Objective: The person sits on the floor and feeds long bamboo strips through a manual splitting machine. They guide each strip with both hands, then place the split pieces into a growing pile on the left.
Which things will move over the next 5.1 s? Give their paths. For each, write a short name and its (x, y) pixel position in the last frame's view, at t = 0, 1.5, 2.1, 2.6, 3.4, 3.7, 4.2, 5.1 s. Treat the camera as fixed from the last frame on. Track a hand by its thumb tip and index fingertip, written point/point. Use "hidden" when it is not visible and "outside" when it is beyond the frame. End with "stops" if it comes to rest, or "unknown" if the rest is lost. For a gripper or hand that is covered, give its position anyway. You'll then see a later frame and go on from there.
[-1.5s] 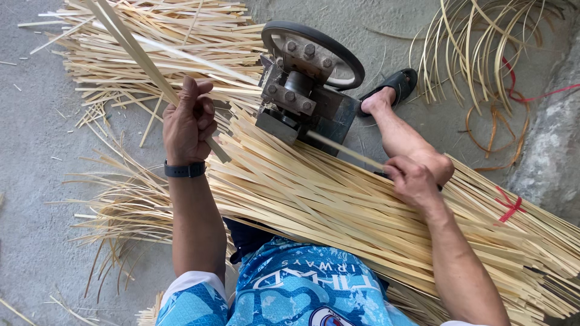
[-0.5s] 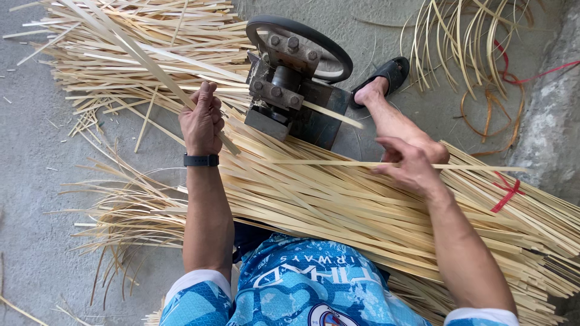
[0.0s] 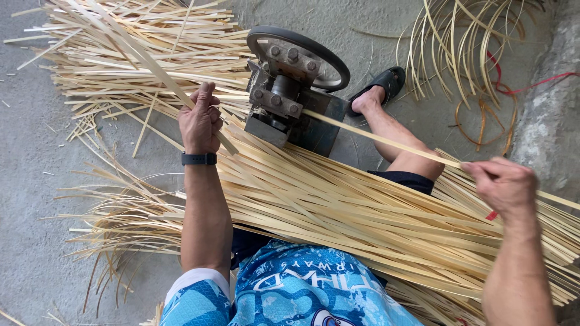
long pale bamboo strip: hidden (433, 150) (341, 123) hidden hidden hidden hidden hidden
long pale bamboo strip: hidden hidden hidden (394, 176) (359, 134) (318, 112) hidden hidden
left hand: (204, 85)/(212, 87) (203, 90)/(211, 93) (205, 93)/(212, 98) (214, 92)/(220, 94) (211, 91)/(216, 96) (214, 90)/(220, 93) (213, 89)/(218, 91) (209, 96)/(213, 100)
right hand: (467, 165)/(470, 168) (429, 145)/(431, 143) (382, 147)/(380, 150) (378, 168)/(377, 164) (367, 140)/(368, 134) (364, 159)/(371, 154) (430, 170)/(430, 163) (443, 162)/(448, 157)

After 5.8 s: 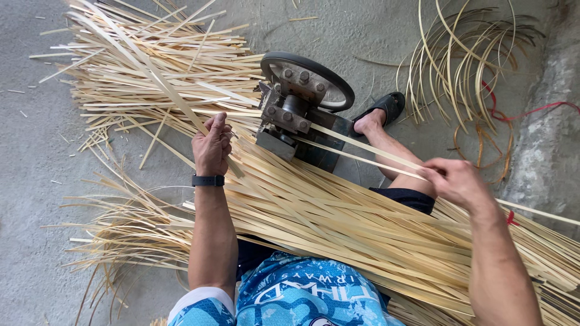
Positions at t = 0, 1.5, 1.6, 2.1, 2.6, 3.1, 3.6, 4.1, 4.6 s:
bunch of bamboo strips: (168, 89) (201, 71) (200, 71) (155, 83) (182, 80) (181, 80) (180, 78) (181, 80) (185, 80)
long pale bamboo strip: (385, 155) (177, 55) (179, 56) hidden hidden hidden hidden hidden hidden
long pale bamboo strip: hidden hidden hidden (415, 177) (349, 148) hidden hidden hidden hidden
long pale bamboo strip: hidden hidden hidden (442, 211) (406, 179) (434, 209) (431, 180) (370, 158) hidden
left hand: (220, 115)/(223, 118) (237, 86)/(244, 87) (233, 82)/(241, 85) (186, 88)/(201, 91) (218, 93)/(226, 100) stops
right hand: (422, 172)/(423, 168) (370, 207)/(371, 203) (373, 204)/(374, 202) (413, 175)/(411, 170) (371, 165)/(373, 159) (441, 217)/(440, 210) (443, 186)/(446, 187) (390, 166)/(389, 163) (377, 188)/(374, 184)

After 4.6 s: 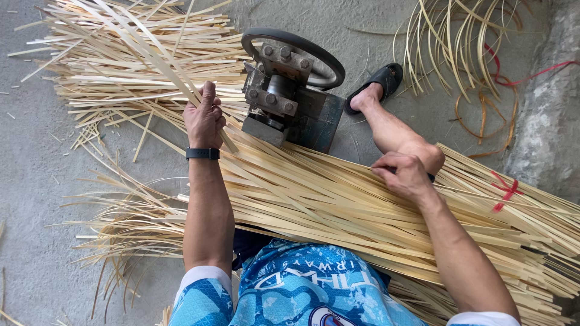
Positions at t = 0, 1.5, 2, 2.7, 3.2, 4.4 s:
long pale bamboo strip: hidden (440, 177) (440, 152) (343, 127) hidden hidden
long pale bamboo strip: hidden hidden hidden hidden (426, 175) (312, 106)
left hand: (207, 84)/(213, 90) (208, 84)/(212, 86) (210, 82)/(215, 86) (214, 82)/(217, 84) (211, 83)/(215, 85) (217, 78)/(221, 78)
right hand: (376, 169)/(373, 165) (380, 169)/(378, 164) (427, 151)/(433, 146) (384, 145)/(387, 139) (374, 164)/(373, 161) (389, 158)/(386, 154)

